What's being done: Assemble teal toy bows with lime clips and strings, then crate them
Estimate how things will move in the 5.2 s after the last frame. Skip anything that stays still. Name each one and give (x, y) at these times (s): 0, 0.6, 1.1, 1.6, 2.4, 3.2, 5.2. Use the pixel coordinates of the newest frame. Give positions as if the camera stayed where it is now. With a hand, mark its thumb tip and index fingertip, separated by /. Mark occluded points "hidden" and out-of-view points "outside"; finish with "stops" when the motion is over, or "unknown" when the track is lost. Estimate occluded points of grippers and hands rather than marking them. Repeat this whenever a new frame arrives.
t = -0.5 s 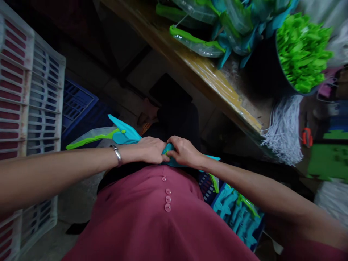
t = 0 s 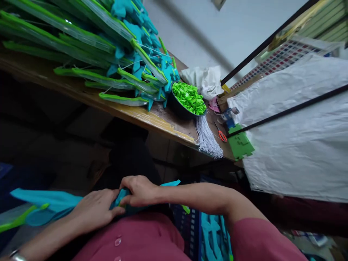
teal toy bow with lime limbs: (121, 201) (123, 199) (111, 177) (64, 171) (88, 172) (90, 171) (100, 166)
lime plastic clip: (123, 202) (120, 202) (106, 171) hidden hidden hidden hidden
lime plastic clip: hidden hidden hidden hidden (99, 181) (100, 177) (106, 169)
left hand: (123, 204)/(119, 202) (121, 194)/(122, 199) (101, 181)/(107, 153) (53, 204)/(82, 179) (91, 181)/(97, 170) (102, 180)/(96, 173) (104, 174)/(101, 176)
right hand: (119, 206)/(120, 193) (193, 101)/(189, 101) (191, 102)/(192, 105) (194, 101)/(198, 101) (109, 179)/(105, 178) (112, 176)/(106, 180) (197, 139)/(200, 140)

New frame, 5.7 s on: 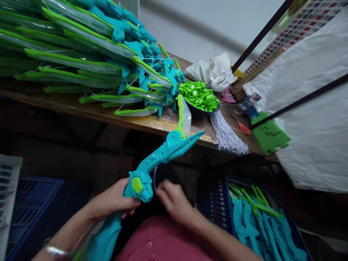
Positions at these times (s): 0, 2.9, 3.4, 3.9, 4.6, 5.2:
teal toy bow with lime limbs: (139, 186) (138, 209) (151, 190) (144, 195) (120, 222) (118, 220)
lime plastic clip: (137, 186) (140, 217) (153, 193) (145, 202) (124, 214) (122, 212)
white bow string: (155, 178) (162, 179) hidden hidden outside outside
left hand: (142, 204)/(145, 194) (128, 231)/(133, 207) (47, 192)/(53, 191) outside/(15, 197) unknown
right hand: (157, 190)/(159, 194) (188, 144)/(188, 151) unknown

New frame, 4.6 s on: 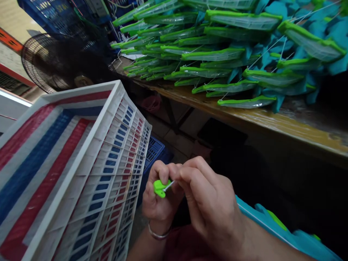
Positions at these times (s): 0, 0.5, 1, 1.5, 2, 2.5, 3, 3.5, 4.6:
teal toy bow with lime limbs: (272, 225) (267, 221) (284, 212) (196, 202) (288, 220) (237, 217) (298, 225) (310, 227) (315, 233)
white bow string: (169, 186) (159, 190) (282, 194) hidden (285, 186) (223, 173) (291, 188) (302, 193) (309, 196)
left hand: (150, 183)/(164, 186) (152, 173)/(166, 178) (164, 163)/(175, 168) (173, 171)/(179, 166) (180, 165)/(183, 167) (188, 169)/(193, 168) (189, 171)/(193, 172) (192, 169)/(196, 177) (197, 170)/(199, 179)
right hand: (181, 180)/(175, 186) (171, 187)/(163, 185) (179, 179)/(172, 175) (186, 150)/(176, 157) (195, 172)/(192, 178) (217, 131)/(215, 145) (197, 169)/(197, 175) (192, 170)/(202, 175) (206, 168)/(205, 177)

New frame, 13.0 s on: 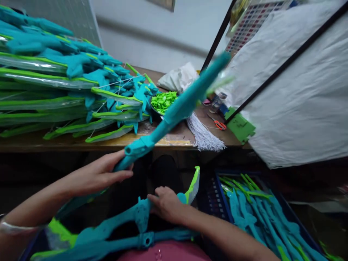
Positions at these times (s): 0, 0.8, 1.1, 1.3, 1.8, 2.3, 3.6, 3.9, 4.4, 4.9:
teal toy bow with lime limbs: (136, 150) (90, 148) (93, 156) (94, 162) (112, 163) (129, 163) (134, 164) (136, 164) (137, 167) (119, 171)
teal toy bow with lime limbs: (140, 212) (132, 214) stops
lime plastic clip: hidden hidden hidden (175, 104) (131, 155) (135, 166) (137, 166) (139, 169) (139, 174) (118, 170)
left hand: (134, 174)/(130, 173) (108, 150)/(114, 151) (105, 157)/(114, 154) (101, 161)/(112, 155) unknown
right hand: (150, 214)/(148, 198) (173, 111)/(172, 110) (172, 104)/(172, 108) (174, 106)/(172, 106) (136, 159)/(135, 158) (142, 168)/(139, 167) (139, 165)/(143, 172) (143, 166)/(142, 148) (138, 175)/(140, 163) (129, 136)/(129, 134)

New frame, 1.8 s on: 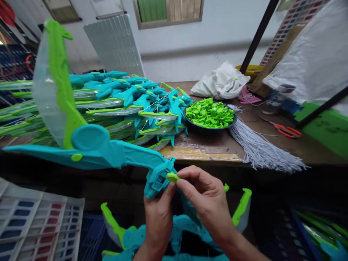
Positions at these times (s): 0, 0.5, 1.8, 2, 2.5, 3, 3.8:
teal toy bow with lime limbs: (155, 180) (170, 183) (174, 182) (176, 184) (178, 186) (161, 192) (165, 166)
lime plastic clip: (172, 177) (177, 190) (177, 187) (179, 190) (180, 195) (160, 190) hidden
right hand: (177, 182)/(176, 181) (184, 192)/(181, 191) (180, 186)/(184, 194) (184, 187)/(182, 167) (179, 197)/(180, 183) (169, 154)/(168, 151) (201, 121)/(197, 121)

